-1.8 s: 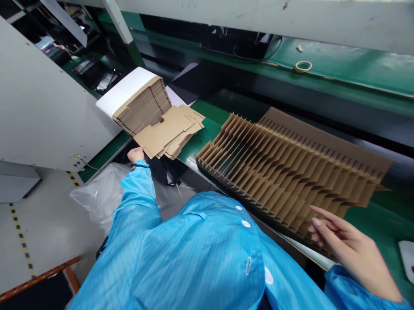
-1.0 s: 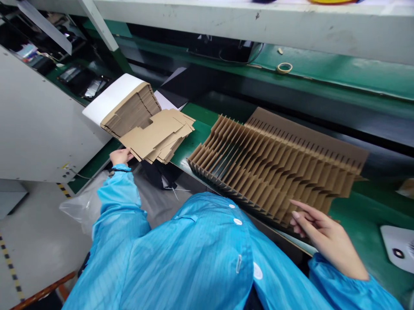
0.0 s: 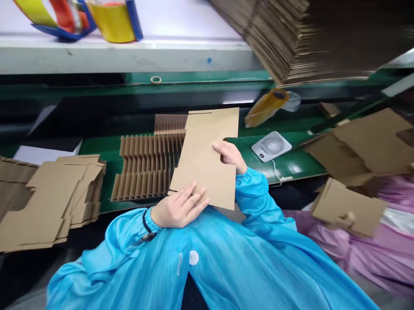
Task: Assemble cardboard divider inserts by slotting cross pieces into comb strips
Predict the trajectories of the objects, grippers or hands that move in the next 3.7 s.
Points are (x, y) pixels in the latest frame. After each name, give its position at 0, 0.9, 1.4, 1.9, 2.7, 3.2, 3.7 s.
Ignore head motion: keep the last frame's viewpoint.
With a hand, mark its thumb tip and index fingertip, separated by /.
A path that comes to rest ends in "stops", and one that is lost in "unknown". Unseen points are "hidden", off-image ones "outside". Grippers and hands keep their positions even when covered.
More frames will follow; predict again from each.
notched cardboard cross piece: (202, 157) (245, 144) (243, 150) (243, 147) (240, 150) (238, 152) hidden
left hand: (197, 207)/(208, 200) (198, 197)/(207, 185) stops
right hand: (217, 140)/(220, 148) (244, 140)/(250, 140) (246, 132)/(251, 143) (242, 140)/(246, 145) unknown

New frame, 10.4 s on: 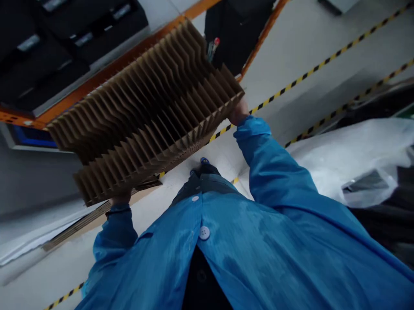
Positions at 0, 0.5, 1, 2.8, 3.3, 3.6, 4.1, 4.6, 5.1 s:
assembled cardboard divider grid: (148, 116) (125, 112) hidden hidden hidden hidden hidden hidden hidden

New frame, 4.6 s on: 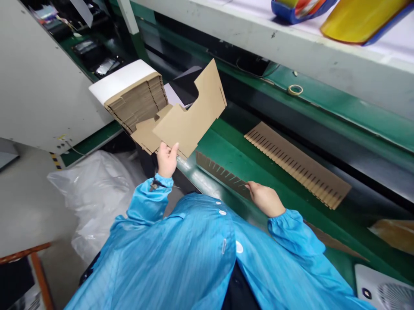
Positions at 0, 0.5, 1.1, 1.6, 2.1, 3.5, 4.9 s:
notched cardboard cross piece: (194, 118) (205, 121) (209, 130) (212, 135) (205, 140) (219, 131) (215, 141)
left hand: (178, 143)/(172, 143) (190, 143)/(185, 145) (192, 147)/(189, 149) (192, 153)/(194, 146) (193, 156)/(194, 151) (207, 135)/(202, 140) (207, 145)/(201, 148)
right hand: (247, 187)/(246, 188) (245, 192)/(244, 193) (243, 190)/(241, 191) (241, 190)/(240, 191) (240, 192)/(237, 191) (238, 186)/(236, 187) (285, 172)/(291, 168)

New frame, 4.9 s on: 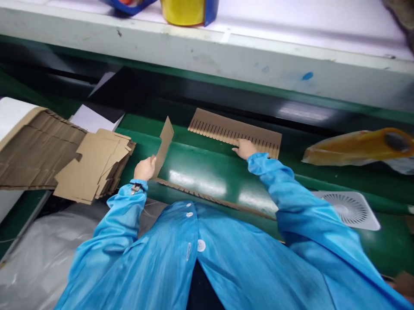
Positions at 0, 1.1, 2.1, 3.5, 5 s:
slotted cardboard comb strip: (217, 200) (217, 200) (217, 201) (215, 199) (204, 205)
notched cardboard cross piece: (162, 151) (157, 153) (157, 154) (157, 155) (151, 161)
slotted cardboard comb strip: (235, 134) (225, 151) (236, 151) (229, 138) (222, 152)
left hand: (154, 159)/(153, 164) (150, 171)/(150, 171) (150, 173)/(151, 172) (151, 172)/(152, 170) (142, 174)/(139, 177)
right hand: (233, 150)/(237, 142) (225, 163)/(226, 158) (242, 154)/(240, 152) (232, 137)/(231, 138) (227, 153)/(225, 151)

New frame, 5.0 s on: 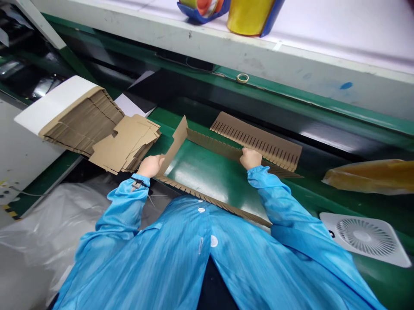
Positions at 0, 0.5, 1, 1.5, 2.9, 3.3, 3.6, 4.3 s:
slotted cardboard comb strip: (213, 201) (213, 204) (211, 203) hidden (228, 209) (211, 204) (211, 204) hidden
notched cardboard cross piece: (174, 148) (172, 150) (171, 151) hidden (186, 157) stops
slotted cardboard comb strip: (239, 155) (238, 157) (240, 158) (237, 157) (256, 165) stops
notched cardboard cross piece: (120, 144) (120, 144) (120, 144) (120, 144) (120, 144) (126, 145) (121, 142) (203, 143)
right hand: (245, 156)/(243, 155) (244, 157)/(243, 156) (246, 157)/(244, 155) (243, 157)/(241, 155) (261, 226)/(253, 214) (217, 202)/(218, 196) (198, 184)/(200, 182) (207, 144)/(210, 143)

